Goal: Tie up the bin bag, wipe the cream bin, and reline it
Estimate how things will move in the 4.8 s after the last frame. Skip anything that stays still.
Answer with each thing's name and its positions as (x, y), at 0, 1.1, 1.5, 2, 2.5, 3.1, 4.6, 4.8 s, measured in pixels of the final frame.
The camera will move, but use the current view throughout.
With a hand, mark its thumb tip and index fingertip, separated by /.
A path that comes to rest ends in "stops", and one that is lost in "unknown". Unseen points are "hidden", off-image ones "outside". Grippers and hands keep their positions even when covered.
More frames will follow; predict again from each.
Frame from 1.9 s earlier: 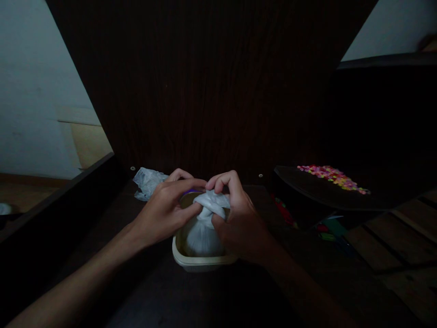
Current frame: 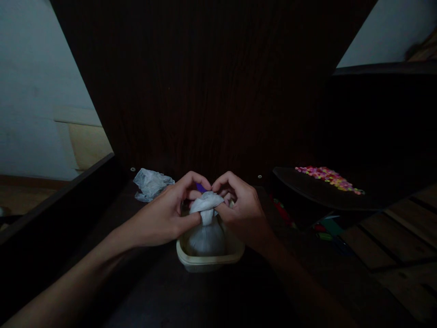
filled white plastic bin bag: (207, 228) (203, 227) (205, 232) (206, 228) (212, 221) (213, 223) stops
left hand: (207, 215)/(213, 193) (203, 202)/(209, 194) (210, 221)/(215, 197) (205, 202)/(213, 193) (210, 214)/(206, 208) (219, 215)/(213, 202) (207, 211)/(217, 215) (207, 219)/(216, 222)
right hand: (220, 202)/(214, 194) (207, 214)/(210, 200) (220, 203)/(215, 204) (213, 228)/(203, 206) (236, 198)/(230, 194) (244, 183)/(242, 189) (228, 184)/(226, 185) (236, 173)/(237, 174)

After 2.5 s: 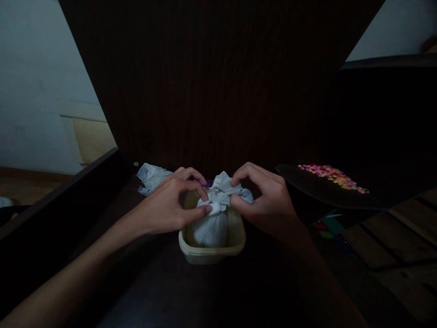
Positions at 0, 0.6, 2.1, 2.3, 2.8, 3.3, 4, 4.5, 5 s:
filled white plastic bin bag: (214, 214) (215, 216) (216, 216) (217, 217) (216, 220) (211, 225) (215, 218) (211, 217) (210, 222)
left hand: (212, 207)/(208, 202) (220, 209)/(214, 196) (209, 204)/(218, 209) (209, 212)/(218, 215) (223, 213)/(218, 208) (224, 218)/(221, 204) (217, 209)/(223, 192) (213, 209)/(222, 175) (215, 203)/(216, 171)
right hand: (238, 193)/(232, 188) (246, 177)/(244, 183) (230, 179)/(228, 180) (238, 168)/(239, 169) (236, 174)/(242, 150) (228, 195)/(216, 199) (249, 171)/(239, 173) (250, 173)/(241, 173) (217, 201)/(206, 189)

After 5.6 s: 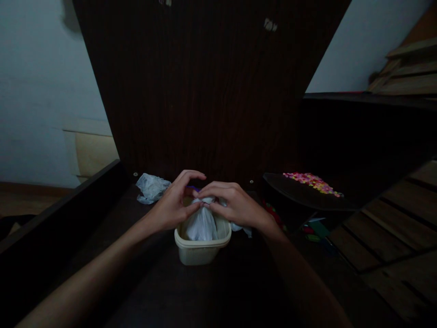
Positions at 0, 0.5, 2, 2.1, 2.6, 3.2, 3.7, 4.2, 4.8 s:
filled white plastic bin bag: (203, 222) (205, 220) (222, 187) stops
small cream plastic bin: (201, 241) (201, 241) (203, 228) (203, 229) (203, 228) (203, 228) (204, 228) (203, 228) (207, 254)
left hand: (205, 202)/(206, 180) (206, 204)/(204, 184) (182, 272)/(181, 203) (187, 274)/(180, 204) (191, 262)/(178, 204) (194, 265)/(181, 203) (193, 263)/(186, 205) (194, 263)/(188, 206) (194, 283)/(192, 212)
right hand: (204, 204)/(196, 201) (210, 198)/(208, 195) (227, 187)/(228, 177) (223, 194)/(226, 180) (224, 198)/(227, 184) (226, 196)/(226, 183) (227, 192)/(224, 191) (225, 192)/(222, 194) (215, 198)/(213, 201)

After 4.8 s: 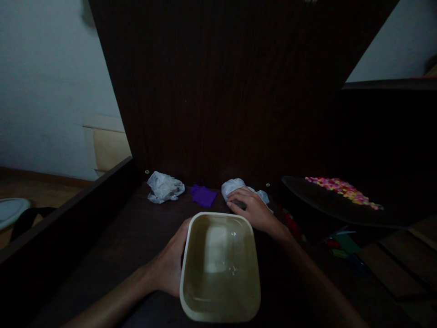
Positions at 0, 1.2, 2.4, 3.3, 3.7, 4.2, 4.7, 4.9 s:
filled white plastic bin bag: (236, 190) (245, 196) stops
small cream plastic bin: (220, 267) (220, 273) (213, 230) (216, 233) (215, 233) (217, 234) (206, 230) (207, 232)
purple cleaning cloth: (203, 195) (199, 192) (250, 188) (214, 238) (211, 229) (210, 230) (205, 252) (212, 251)
left hand: (205, 299)/(205, 218) (197, 309)/(199, 221) (201, 253)/(198, 203) (206, 248)/(199, 205) (208, 259)/(202, 208) (207, 249)/(203, 208) (194, 247)/(191, 203) (198, 249)/(194, 203)
right hand: (229, 202)/(227, 206) (204, 196)/(205, 193) (252, 178)/(253, 163) (195, 290)/(197, 254) (193, 294)/(193, 250) (200, 290)/(204, 269) outside/(190, 258) (200, 311)/(203, 252)

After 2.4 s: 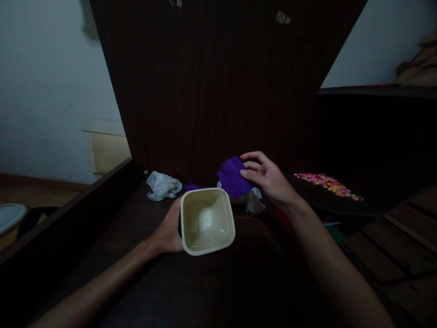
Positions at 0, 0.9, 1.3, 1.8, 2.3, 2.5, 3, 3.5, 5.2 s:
purple cleaning cloth: (234, 177) (208, 226) (205, 220) (205, 220) (200, 237) (207, 239) (206, 223) (210, 219) (208, 227)
right hand: (240, 171)/(241, 159) (192, 274)/(193, 244) (191, 278)/(190, 242) (197, 275)/(200, 258) (194, 304)/(187, 246) (197, 294)/(199, 244) (167, 296)/(193, 227) (173, 291)/(186, 232) (189, 294)/(200, 237)

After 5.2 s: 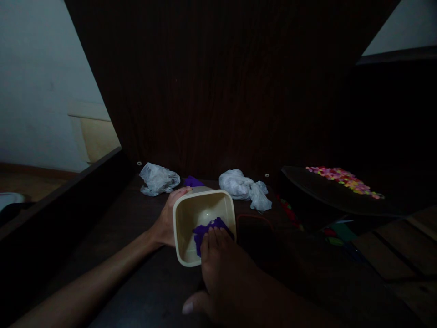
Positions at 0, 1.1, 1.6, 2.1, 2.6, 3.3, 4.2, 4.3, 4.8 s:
purple cleaning cloth: (209, 232) (205, 229) (204, 239) (207, 234) (213, 223) (207, 214) (204, 218) (204, 218) (202, 221)
left hand: (194, 248)/(187, 194) (196, 244)/(188, 203) unknown
right hand: (186, 305)/(199, 238) (185, 284)/(181, 236) (189, 302)/(193, 239) (193, 296)/(195, 241) (227, 300)/(224, 268) (188, 263)/(193, 222) (187, 319)/(195, 244) (185, 321)/(195, 246) (168, 313)/(179, 233)

